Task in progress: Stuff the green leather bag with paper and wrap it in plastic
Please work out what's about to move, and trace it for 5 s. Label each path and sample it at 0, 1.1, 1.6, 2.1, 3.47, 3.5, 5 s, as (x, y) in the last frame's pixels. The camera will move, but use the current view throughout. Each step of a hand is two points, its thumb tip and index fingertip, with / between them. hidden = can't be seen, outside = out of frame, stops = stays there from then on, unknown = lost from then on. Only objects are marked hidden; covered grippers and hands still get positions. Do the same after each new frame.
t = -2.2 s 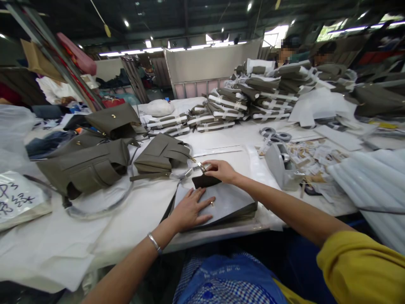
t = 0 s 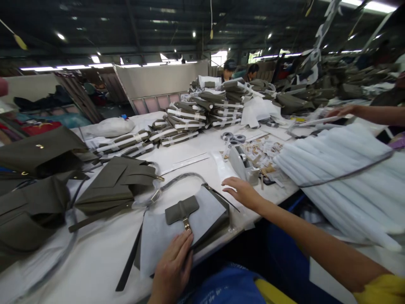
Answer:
flat white foam pad: hidden (387, 268) (382, 265) (364, 275) (177, 231) (177, 230) (186, 227)
right hand: (221, 191)/(219, 189) outside (404, 289)/(372, 245) (333, 264)/(310, 228) (194, 236)/(180, 232) (193, 236)/(180, 232) (227, 238)/(226, 233)

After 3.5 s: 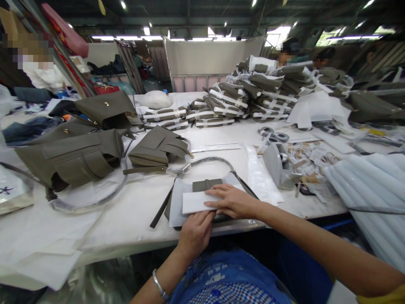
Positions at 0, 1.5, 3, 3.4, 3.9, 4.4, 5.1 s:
green leather handbag with grey protective sheet: (206, 199) (203, 203) (195, 195) (197, 193) (201, 194) (200, 197) (206, 195)
flat white foam pad: (204, 202) (205, 201) (193, 188) (195, 187) (200, 190) (204, 199) (207, 196)
clear plastic strip: hidden hidden (249, 206) (233, 237) (233, 241) (233, 241) (232, 246)
left hand: (210, 222)/(216, 213) (221, 219)/(224, 199) (200, 201)/(203, 180) (200, 204)/(206, 182) (200, 207)/(211, 187) (202, 209)/(218, 200) (218, 218)/(230, 205)
right hand: (218, 212)/(206, 204) (251, 226)/(249, 222) (238, 218)/(235, 210) (215, 203)/(213, 190) (254, 193)/(247, 187) (237, 211)/(229, 198) (227, 180)/(227, 181)

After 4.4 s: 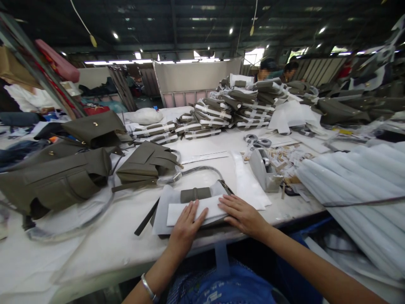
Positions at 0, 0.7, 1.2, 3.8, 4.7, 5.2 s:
long white foam tube: hidden hidden hidden outside (313, 270) (240, 262)
left hand: (192, 221)/(207, 209) (209, 228)/(218, 213) (206, 228)/(215, 213) unknown
right hand: (225, 219)/(217, 206) (214, 188)/(215, 189) (208, 179)/(213, 179) outside unknown

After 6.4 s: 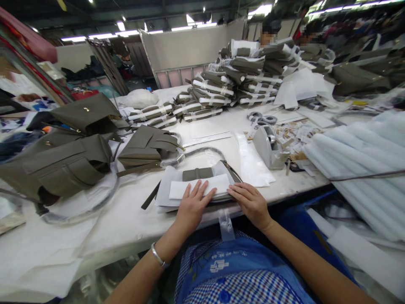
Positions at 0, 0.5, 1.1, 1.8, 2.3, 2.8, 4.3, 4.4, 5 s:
long white foam tube: (212, 200) (222, 201) (222, 201) hidden hidden hidden hidden hidden hidden
clear plastic strip: (226, 225) (227, 228) (231, 221) (221, 198) (225, 205) (220, 173) (220, 179) (221, 179) (226, 191)
left hand: (200, 201)/(215, 189) (207, 201)/(215, 190) (211, 207)/(223, 190) (219, 202)/(222, 189) (216, 200)/(223, 190) (216, 202)/(223, 189) (214, 201)/(222, 187) (214, 202)/(222, 187) (216, 204)/(223, 189)
right hand: (236, 195)/(227, 189) (238, 223)/(223, 219) (237, 217)/(227, 219) (204, 158)/(209, 156) (207, 155)/(209, 155) (217, 165)/(211, 168) (228, 210)/(222, 190) (227, 204)/(222, 193) (234, 204)/(229, 208)

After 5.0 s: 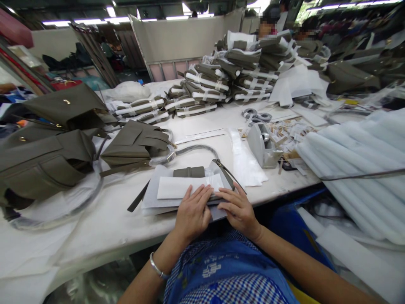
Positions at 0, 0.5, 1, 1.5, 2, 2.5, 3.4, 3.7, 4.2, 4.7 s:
clear plastic strip: (215, 194) (217, 222) (216, 200) (213, 184) (213, 183) (218, 183) (217, 183) (217, 183) (216, 183) (213, 183)
piece of clear tape: hidden hidden hidden hidden hidden hidden hidden (286, 160) (279, 174) (215, 193)
right hand: (224, 206)/(219, 210) (227, 226)/(216, 227) (229, 205)/(218, 206) (213, 185)/(216, 188) (215, 184)/(218, 186) (234, 167)/(233, 164) unknown

